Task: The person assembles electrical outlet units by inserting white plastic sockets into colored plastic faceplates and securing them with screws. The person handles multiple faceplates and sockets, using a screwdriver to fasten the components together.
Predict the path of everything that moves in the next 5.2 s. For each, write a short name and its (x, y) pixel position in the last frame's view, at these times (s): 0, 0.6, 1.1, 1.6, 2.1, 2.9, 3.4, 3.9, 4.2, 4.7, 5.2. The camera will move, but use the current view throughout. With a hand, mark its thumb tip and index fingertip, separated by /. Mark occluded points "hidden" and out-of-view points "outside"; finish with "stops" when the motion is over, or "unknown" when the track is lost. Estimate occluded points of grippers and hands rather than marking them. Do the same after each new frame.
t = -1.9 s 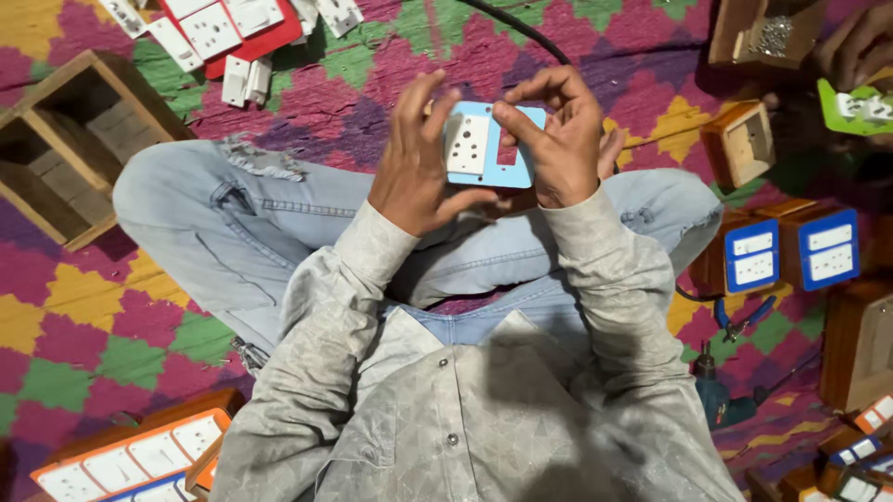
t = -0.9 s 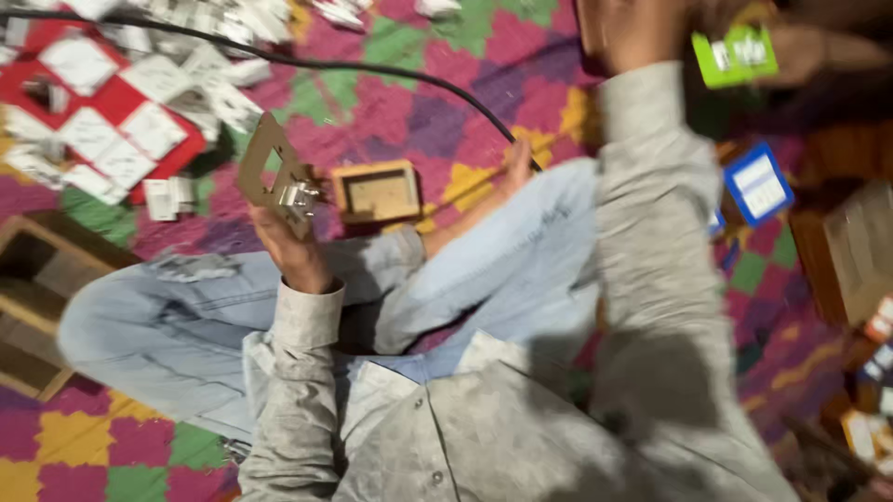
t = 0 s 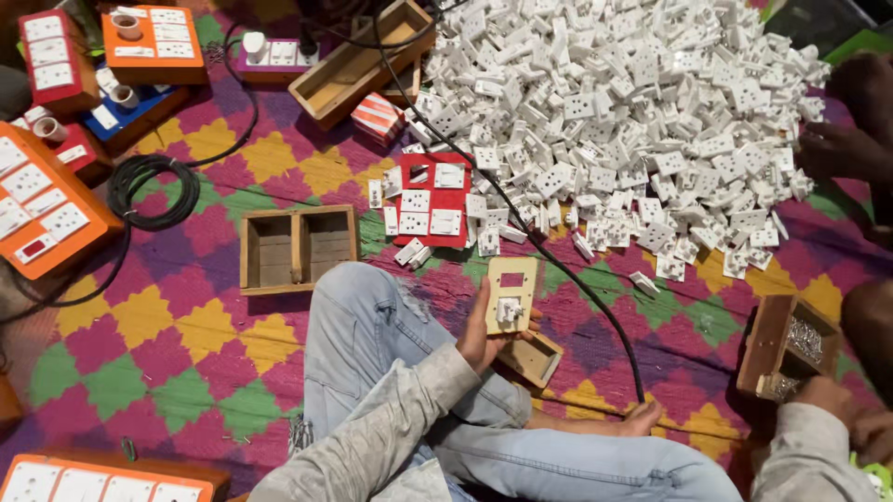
light blue faceplate with cream back and white socket: (511, 294) (524, 290) (529, 296) (530, 297) (539, 289) (538, 306) (547, 313) stops
left hand: (479, 281)/(528, 294) (491, 278)/(544, 294) (493, 281)/(543, 296) (492, 284)/(540, 294) (502, 278)/(542, 281) (505, 288)/(544, 285) (524, 294)/(558, 295) (528, 295)/(563, 298) (525, 293)/(561, 295) stops
right hand: (796, 359)/(809, 361) (680, 336)/(674, 328) (550, 321)/(554, 312) (545, 322)/(549, 314) (560, 311)/(568, 305) (563, 330)/(571, 323) (557, 331)/(561, 327) (565, 332)/(570, 330) (567, 332)/(569, 329) (562, 333)/(564, 324) (562, 335)/(568, 331)

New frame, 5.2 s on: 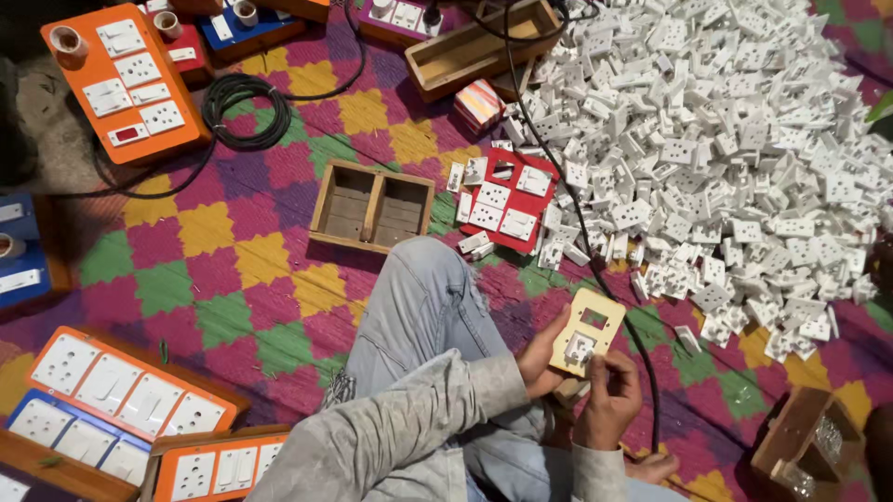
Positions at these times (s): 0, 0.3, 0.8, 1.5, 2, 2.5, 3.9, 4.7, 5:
light blue faceplate with cream back and white socket: (587, 333) (583, 325) (581, 316) (585, 300) (587, 301) (590, 303) (575, 313) (565, 328) (561, 309)
left hand: (562, 308)/(596, 319) (555, 300)/(591, 311) (551, 294)/(589, 303) (551, 274)/(598, 288) (552, 278)/(600, 292) (556, 281)/(603, 293) (545, 286)/(587, 294) (540, 299)/(578, 306) (537, 286)/(574, 293)
right hand: (595, 358)/(602, 356) (593, 353)/(597, 345) (584, 352)/(597, 348) (582, 341)/(610, 343) (583, 343)/(612, 354) (583, 345)/(613, 339) (581, 354)/(598, 337) (572, 364)/(585, 346) (566, 346)/(581, 333)

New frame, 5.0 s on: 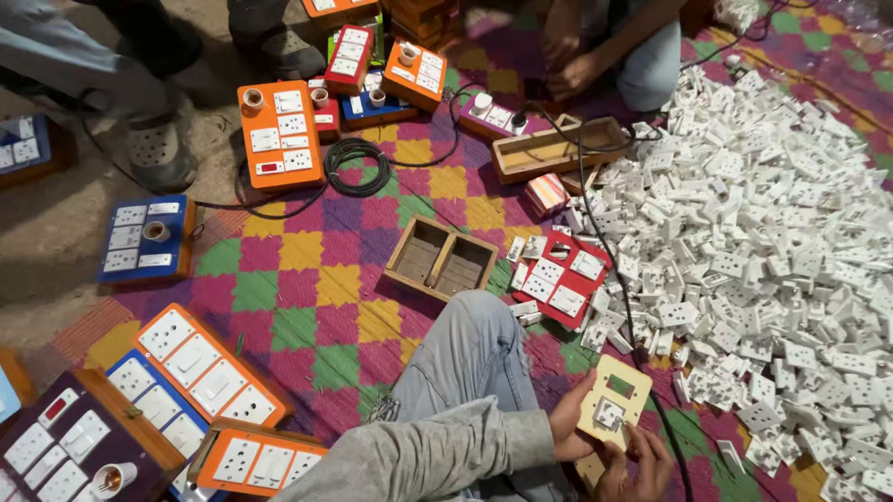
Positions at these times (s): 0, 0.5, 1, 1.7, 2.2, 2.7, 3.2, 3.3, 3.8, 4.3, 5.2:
light blue faceplate with cream back and white socket: (614, 402) (644, 426) (666, 439) (633, 422) (635, 425) (638, 423) (635, 421) (635, 422) (629, 426) (645, 406) (660, 412)
left hand: (593, 372)/(630, 389) (636, 421)/(636, 398) (655, 457)/(665, 437) (625, 437)/(630, 422) (632, 435)/(636, 419) (636, 437)/(639, 421) (633, 435)/(636, 419) (632, 435)/(636, 421) (634, 435)/(639, 418) (640, 428)/(646, 409) (656, 430)/(661, 414)
right hand: (613, 442)/(632, 432) (641, 458)/(628, 452) (690, 472)/(673, 457) outside outside outside outside outside outside (771, 493)/(775, 479) (667, 452)/(671, 444)

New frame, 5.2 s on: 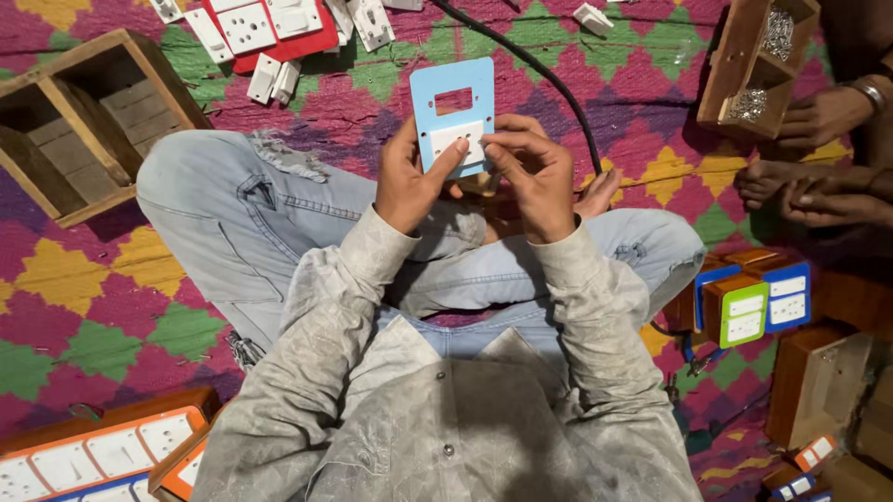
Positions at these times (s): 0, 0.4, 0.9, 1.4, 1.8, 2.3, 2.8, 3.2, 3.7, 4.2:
light blue faceplate with cream back and white socket: (453, 117) (457, 122) (468, 119) (496, 146) (508, 192) (490, 175) (438, 169) (456, 171) (443, 140) (438, 123)
left hand: (462, 144)/(457, 117) (466, 149)/(459, 121) (485, 155)/(444, 92) (496, 200)/(521, 148) (516, 233)/(519, 172) (493, 221)/(478, 150) (381, 161)/(431, 134) (440, 167)/(470, 151) (392, 120)/(462, 116) (377, 89)/(455, 83)
right hand: (489, 152)/(486, 139) (481, 157)/(485, 146) (500, 146)/(515, 130) (532, 141)/(539, 129) (522, 156)/(522, 144) (705, 94)/(702, 96) (756, 125)/(753, 122) (766, 120)/(763, 121) (750, 79)/(775, 91) (593, 81)/(592, 62)

